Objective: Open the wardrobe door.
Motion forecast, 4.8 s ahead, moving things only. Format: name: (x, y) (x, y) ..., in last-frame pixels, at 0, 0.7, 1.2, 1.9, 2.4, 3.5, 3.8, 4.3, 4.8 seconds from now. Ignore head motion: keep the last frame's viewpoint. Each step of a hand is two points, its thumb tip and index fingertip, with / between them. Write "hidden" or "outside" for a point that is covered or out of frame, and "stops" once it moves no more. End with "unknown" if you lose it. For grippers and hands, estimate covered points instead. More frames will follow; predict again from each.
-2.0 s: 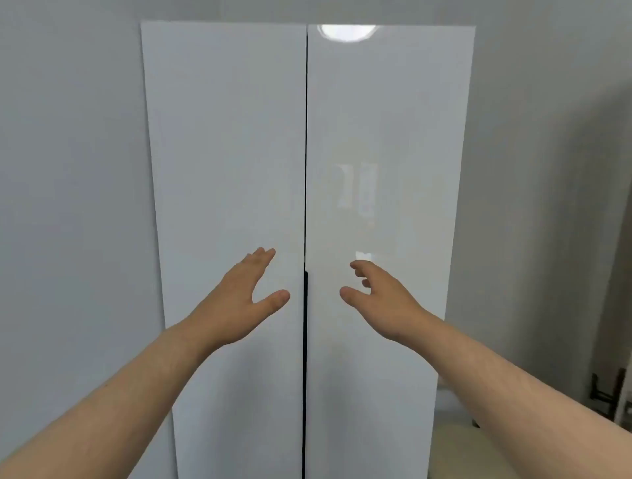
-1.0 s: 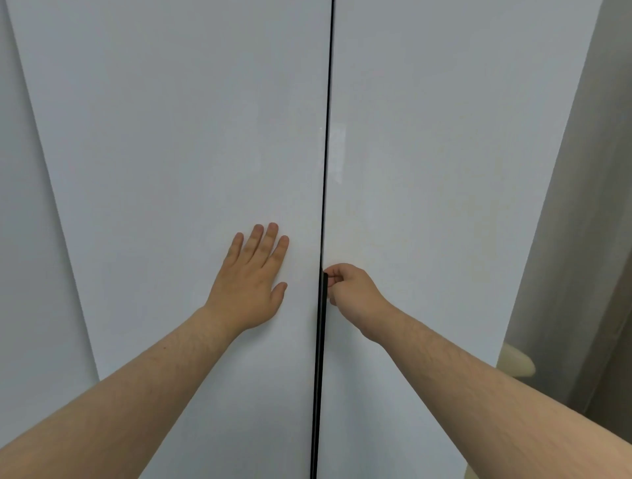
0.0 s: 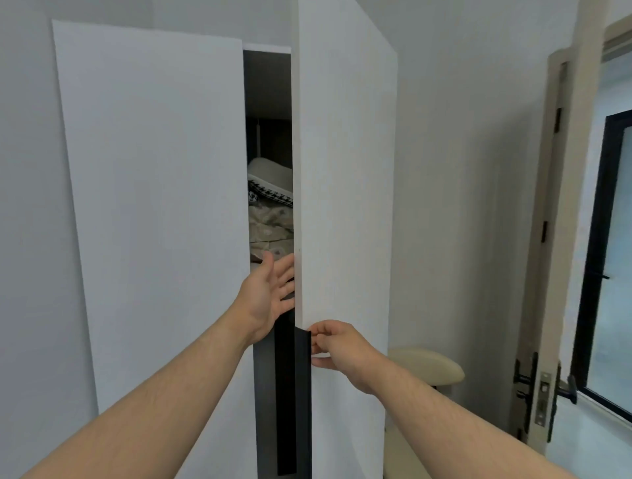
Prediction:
white wardrobe door with black handle: (346, 242) (416, 246) (435, 252) (390, 187) stops
plain white wardrobe door: (163, 252) (163, 252) (163, 252) (163, 252) (163, 252) (167, 215) (170, 204) (153, 199) (107, 193)
left hand: (271, 251)/(305, 254) (428, 222)/(457, 237) (491, 222)/(502, 235) (388, 255)/(366, 199) (260, 285)/(243, 243) (249, 267)/(228, 230) (245, 273)/(224, 232) (214, 276)/(180, 229) (150, 302)/(116, 238)
right hand: (318, 341)/(303, 340) (459, 356)/(453, 361) (514, 354)/(500, 361) (477, 277)/(489, 223) (332, 294)/(331, 260) (272, 283)/(274, 264) (275, 282)/(275, 262) (281, 284)/(283, 267) (170, 208)/(151, 210)

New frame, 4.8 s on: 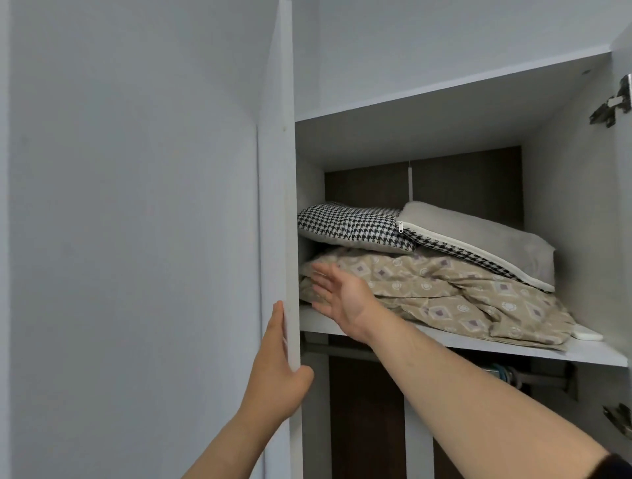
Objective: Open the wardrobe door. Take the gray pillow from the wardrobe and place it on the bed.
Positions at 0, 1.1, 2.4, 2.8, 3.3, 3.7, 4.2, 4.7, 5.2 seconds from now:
plain white wardrobe door: (278, 257) (182, 260) (187, 298) (187, 298) (187, 298) hidden hidden hidden hidden
gray pillow: (476, 243) (476, 243) (476, 243) (476, 243) (476, 243) (476, 243) (476, 243) (463, 241) (462, 233)
left hand: (306, 368)/(283, 298) (148, 366)/(164, 322) (200, 275)/(187, 245) (320, 255)/(310, 227) (409, 239)/(402, 218) (425, 234)/(409, 208) (463, 215)/(429, 194) (445, 230)/(410, 230) (421, 217)/(415, 222)
right hand: (328, 267)/(311, 268) (207, 232)/(189, 248) (289, 213)/(277, 230) (435, 229)/(416, 238) (510, 244)/(499, 243) (493, 253)/(503, 231) (507, 247)/(538, 232) (505, 238)/(519, 259) (507, 231)/(517, 232)

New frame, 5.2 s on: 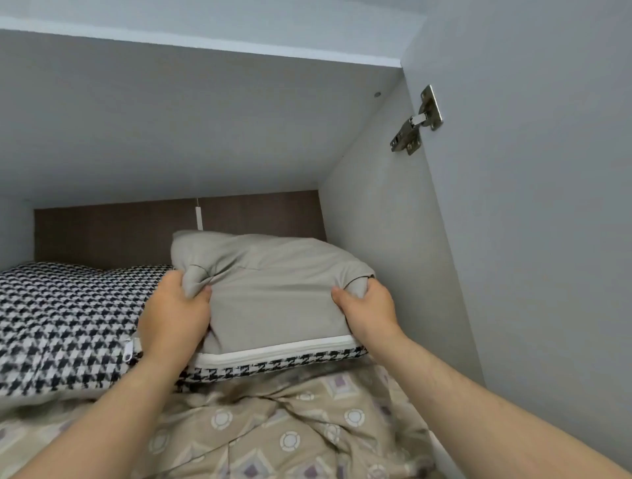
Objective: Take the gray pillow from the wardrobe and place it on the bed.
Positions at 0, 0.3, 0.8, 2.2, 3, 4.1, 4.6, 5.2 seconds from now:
gray pillow: (275, 301) (222, 313) outside hidden hidden hidden hidden hidden
left hand: (204, 281)/(192, 292) (118, 312)/(99, 323) outside unknown
right hand: (333, 289)/(343, 289) (334, 307)/(353, 322) outside/(501, 478) unknown

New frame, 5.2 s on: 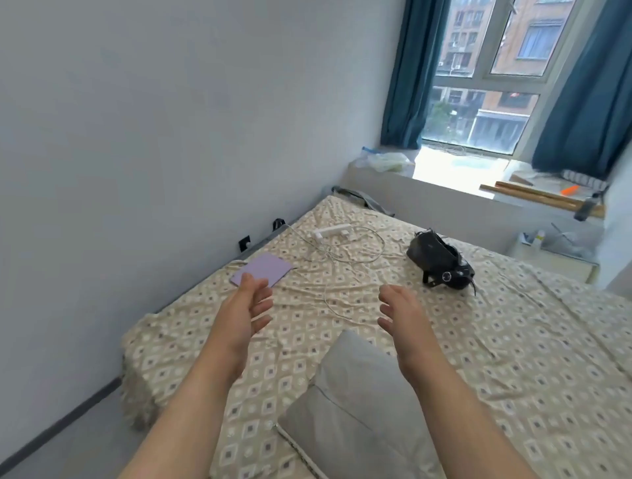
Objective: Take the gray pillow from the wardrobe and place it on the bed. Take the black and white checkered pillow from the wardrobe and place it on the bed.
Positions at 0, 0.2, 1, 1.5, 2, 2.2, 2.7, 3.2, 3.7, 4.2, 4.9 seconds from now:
left hand: (245, 273)/(269, 281) (145, 302)/(204, 302) unknown
right hand: (380, 287)/(376, 288) (358, 270)/(349, 272) unknown

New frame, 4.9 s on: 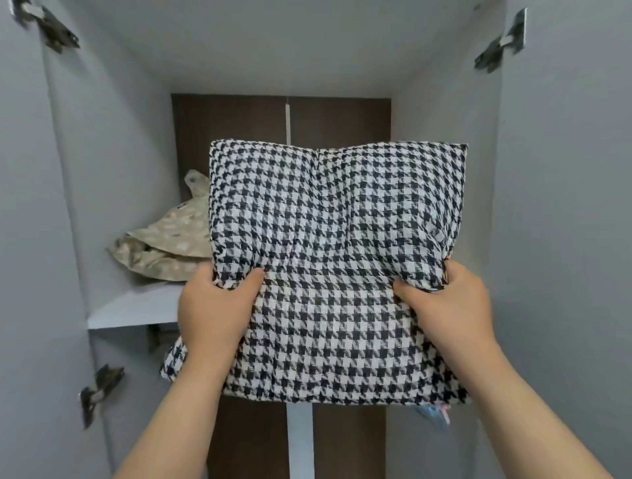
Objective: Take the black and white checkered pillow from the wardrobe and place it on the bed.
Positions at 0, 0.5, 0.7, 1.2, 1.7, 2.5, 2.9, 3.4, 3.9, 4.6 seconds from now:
black and white checkered pillow: (326, 275) (359, 426) outside hidden hidden hidden hidden hidden hidden hidden
left hand: (260, 264)/(237, 265) (249, 425)/(220, 432) outside unknown
right hand: (394, 278)/(409, 268) outside outside unknown

